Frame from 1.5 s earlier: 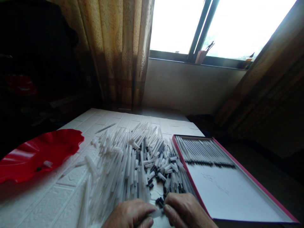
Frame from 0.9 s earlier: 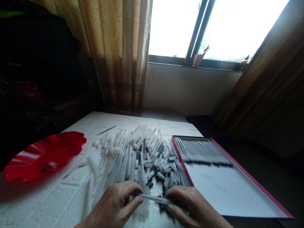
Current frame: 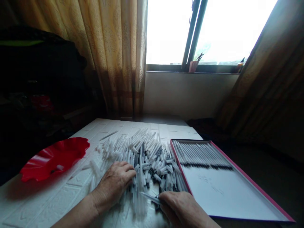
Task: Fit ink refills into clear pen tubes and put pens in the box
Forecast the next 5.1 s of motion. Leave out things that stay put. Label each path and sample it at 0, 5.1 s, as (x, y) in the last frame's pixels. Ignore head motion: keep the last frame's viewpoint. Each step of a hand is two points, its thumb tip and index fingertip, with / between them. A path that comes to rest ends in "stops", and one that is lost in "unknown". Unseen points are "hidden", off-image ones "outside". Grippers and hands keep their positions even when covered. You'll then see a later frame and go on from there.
left hand: (131, 178)/(136, 178) (107, 173)/(112, 187)
right hand: (165, 204)/(163, 211) (183, 147)/(185, 146)

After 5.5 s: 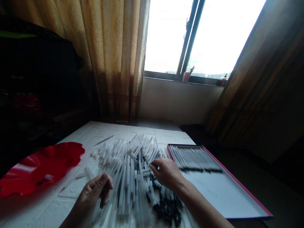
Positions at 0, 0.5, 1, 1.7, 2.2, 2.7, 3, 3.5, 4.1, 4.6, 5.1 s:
clear pen tube: hidden hidden (158, 208) (164, 191) (179, 176) (182, 173) (182, 174) (177, 176) (180, 174) (176, 176) (177, 175)
thin ink refill: hidden hidden hidden hidden (145, 153) (156, 181) (160, 184) (162, 180) (169, 175) hidden hidden
left hand: (108, 174)/(110, 189) (109, 176)/(111, 191) (117, 185)/(117, 200) (143, 158)/(142, 153) (151, 157)/(149, 154) (156, 189)/(155, 192) (157, 190)/(156, 192) (159, 175)/(160, 176) (165, 174)/(161, 169) (176, 166)/(170, 165) (166, 134)/(165, 143)
right hand: (152, 165)/(152, 170) (145, 175)/(144, 180) (158, 209)/(152, 196) (161, 192)/(158, 187) (179, 172)/(175, 174) (183, 172)/(179, 171) (182, 171)/(178, 171) (177, 173)/(173, 173) (178, 172)/(177, 175) stops

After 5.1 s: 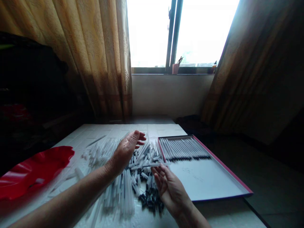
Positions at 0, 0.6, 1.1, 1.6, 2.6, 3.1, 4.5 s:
clear pen tube: (156, 165) (152, 170) (158, 166) (156, 168) (152, 171) (150, 173) (150, 179)
small black end plug: hidden hidden hidden hidden (138, 185) (135, 185) (129, 183)
left hand: (138, 128)/(144, 137) (139, 136)/(138, 136) (133, 162)/(135, 161) (132, 193)/(135, 193) (137, 188)/(140, 187) (134, 185)/(136, 186) (129, 183)/(130, 183)

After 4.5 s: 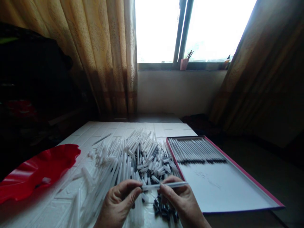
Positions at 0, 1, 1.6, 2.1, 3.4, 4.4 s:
clear pen tube: (165, 186) (165, 189) (166, 189) (165, 192) (167, 203) (165, 190)
left hand: (142, 190)/(142, 188) (139, 186)/(135, 206) (144, 195)/(143, 204) (141, 189)/(139, 209) (141, 184)/(133, 208) (141, 191)/(139, 212)
right hand: (159, 182)/(161, 190) (160, 181)/(165, 202) (163, 177)/(169, 203) (161, 180)/(167, 207) (157, 202)/(151, 203) (161, 179)/(160, 200)

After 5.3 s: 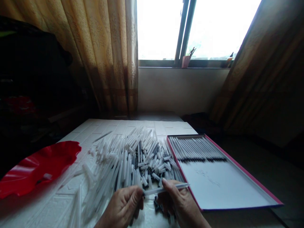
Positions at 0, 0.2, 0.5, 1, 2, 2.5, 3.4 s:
clear pen tube: (166, 189) (165, 189) (165, 191) (164, 188) (174, 175) (161, 184) (149, 199)
clear pen cap: hidden hidden hidden hidden hidden (144, 166) (139, 186)
left hand: (143, 189)/(139, 210) (143, 188)/(138, 208) (147, 207)/(142, 209) (147, 199)/(142, 215) (145, 179)/(146, 185) (141, 169)/(141, 169) (140, 178)/(138, 180)
right hand: (162, 177)/(161, 199) (161, 177)/(160, 200) (160, 176)/(163, 198) (157, 183)/(155, 194) (172, 168)/(166, 176) (162, 181)/(155, 191) (148, 198)/(138, 210)

